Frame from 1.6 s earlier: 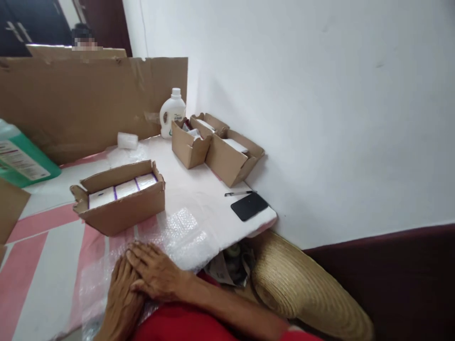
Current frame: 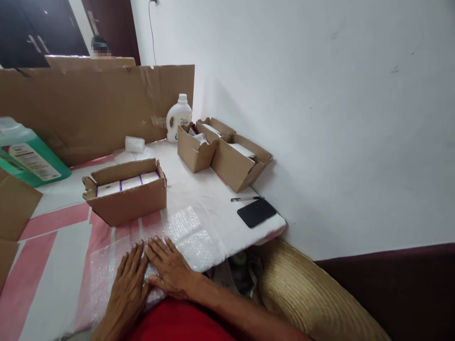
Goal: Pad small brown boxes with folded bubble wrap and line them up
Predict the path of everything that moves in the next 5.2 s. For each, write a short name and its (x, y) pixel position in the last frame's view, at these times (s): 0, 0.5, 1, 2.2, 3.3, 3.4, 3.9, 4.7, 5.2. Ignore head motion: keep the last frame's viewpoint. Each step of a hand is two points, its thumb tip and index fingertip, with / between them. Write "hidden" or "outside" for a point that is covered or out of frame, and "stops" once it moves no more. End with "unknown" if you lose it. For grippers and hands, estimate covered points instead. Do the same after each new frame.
bubble wrap sheet: (153, 260) (146, 255) (154, 253) (144, 269) (142, 255) (143, 255) (144, 251) (143, 248) (155, 246)
left hand: (149, 272)/(148, 249) (142, 254)/(134, 231) (122, 251)/(112, 232) (83, 326)/(95, 304) (138, 286)/(136, 262) (145, 286)/(145, 262) (151, 279)/(140, 253) (99, 294)/(103, 281) (118, 301)/(127, 294)
right hand: (145, 277)/(144, 244) (145, 253)/(150, 223) (176, 223)/(186, 204) (210, 259)/(196, 254) (146, 285)/(149, 248) (128, 310)/(131, 261) (181, 240)/(187, 217) (184, 238)/(188, 216) (130, 295)/(126, 288)

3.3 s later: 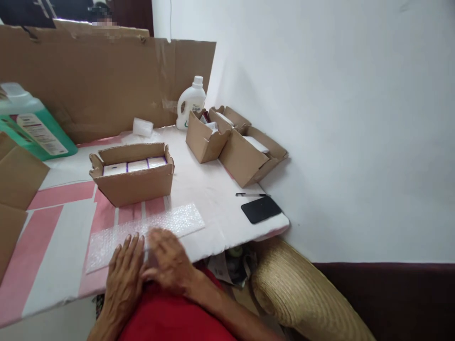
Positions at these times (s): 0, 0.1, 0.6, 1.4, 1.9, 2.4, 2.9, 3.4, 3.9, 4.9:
bubble wrap sheet: (144, 237) (145, 237) (147, 233) (144, 231) (158, 230) (173, 229) (174, 226) (178, 218) (177, 226) (188, 230)
left hand: (139, 264)/(138, 242) (145, 265)/(147, 243) (151, 260)/(142, 235) (102, 268)/(106, 256) (120, 277)/(128, 271) (147, 232)/(149, 216) (162, 240)/(157, 219) (170, 262)/(177, 246) (161, 251)/(172, 237) (184, 245)/(189, 225)
right hand: (147, 265)/(152, 231) (128, 285)/(133, 241) (182, 226)/(190, 205) (186, 225)/(192, 204) (131, 272)/(127, 265) (183, 227)/(181, 234) (187, 219)/(187, 226) (154, 251)/(155, 224) (182, 221)/(186, 199) (196, 221)/(199, 209)

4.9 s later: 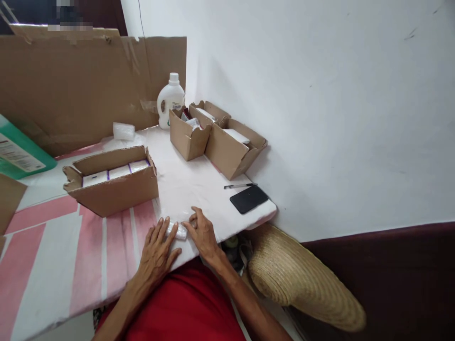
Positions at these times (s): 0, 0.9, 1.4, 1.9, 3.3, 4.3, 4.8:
bubble wrap sheet: (176, 231) (183, 216) (119, 164) (133, 174) (221, 150) stops
brown box with white and purple packs: (114, 181) (114, 181) (114, 181) (114, 181) (94, 190) (207, 168) (217, 155)
left hand: (176, 246)/(178, 225) (159, 224)/(173, 211) (78, 165)/(96, 153) (111, 167)/(123, 162) (66, 225)/(64, 217) (185, 171)/(175, 158) (198, 157)/(190, 145)
right hand: (185, 221)/(187, 208) (184, 204)/(183, 212) (115, 151)/(123, 159) (125, 157)/(129, 157) (131, 201)/(141, 172) (209, 203)/(228, 189) (211, 182)/(231, 172)

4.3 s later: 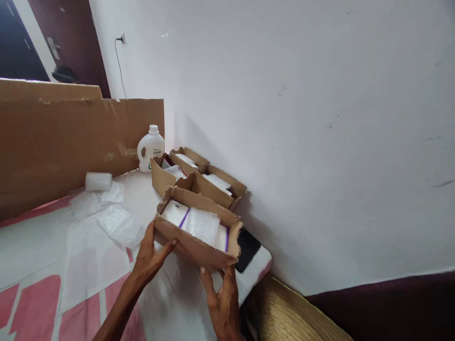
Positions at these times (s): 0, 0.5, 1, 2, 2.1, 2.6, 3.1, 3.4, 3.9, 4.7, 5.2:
brown box with white and purple packs: (197, 230) (204, 208) stops
brown box with red items: outside outside outside outside outside outside (31, 317) (69, 273) stops
bubble wrap sheet: (119, 225) (119, 225) (119, 225) (119, 225) (119, 225) (121, 228) (147, 210) (173, 248) outside outside (125, 339)
left hand: (172, 237)/(159, 218) (184, 210)/(174, 195) outside/(81, 316) unknown
right hand: (204, 276)/(222, 252) (202, 243)/(221, 228) (158, 298)/(172, 266) outside outside (126, 249)/(124, 245) (163, 210)/(162, 215) (195, 220)/(191, 228) (155, 271)/(163, 288) (171, 291)/(182, 308) outside/(82, 324)

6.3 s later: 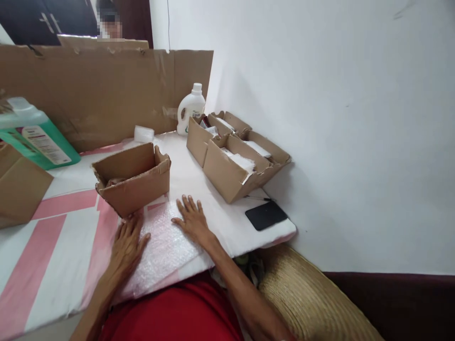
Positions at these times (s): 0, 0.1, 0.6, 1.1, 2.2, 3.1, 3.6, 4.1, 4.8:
bubble wrap sheet: (162, 244) (161, 249) (155, 250) (154, 263) (149, 244) (147, 239) (145, 241) (169, 256) (174, 241)
left hand: (144, 235)/(140, 217) (139, 241)/(132, 221) (141, 295)/(128, 258) (131, 304)/(141, 280) (125, 246)/(126, 247) (142, 262)/(138, 239) (125, 262)/(142, 252) (159, 282)/(164, 260) (164, 238)/(157, 226)
right hand: (172, 219)/(178, 201) (175, 222)/(185, 201) (184, 265)/(186, 232) (185, 297)/(178, 266) (175, 227)/(179, 236) (159, 257)/(161, 226) (157, 259)/(161, 227) (184, 265)/(172, 260) (185, 239)/(185, 231)

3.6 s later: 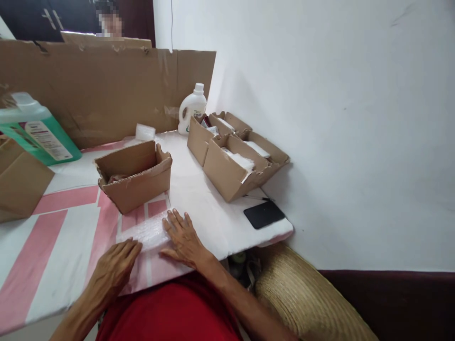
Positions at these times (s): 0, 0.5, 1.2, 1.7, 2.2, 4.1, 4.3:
bubble wrap sheet: (146, 234) (169, 249) (174, 235) (173, 232) (174, 238) (139, 166) (139, 166)
left hand: (126, 254)/(142, 244) (159, 274)/(164, 253) (164, 232)/(158, 221) (172, 245)/(176, 224) (168, 253)/(174, 236) unknown
right hand: (157, 252)/(161, 221) (183, 258)/(171, 252) (185, 234)/(185, 226) (159, 250)/(167, 219) (171, 266)/(177, 222) (181, 153)/(175, 152) (167, 169)/(165, 165)

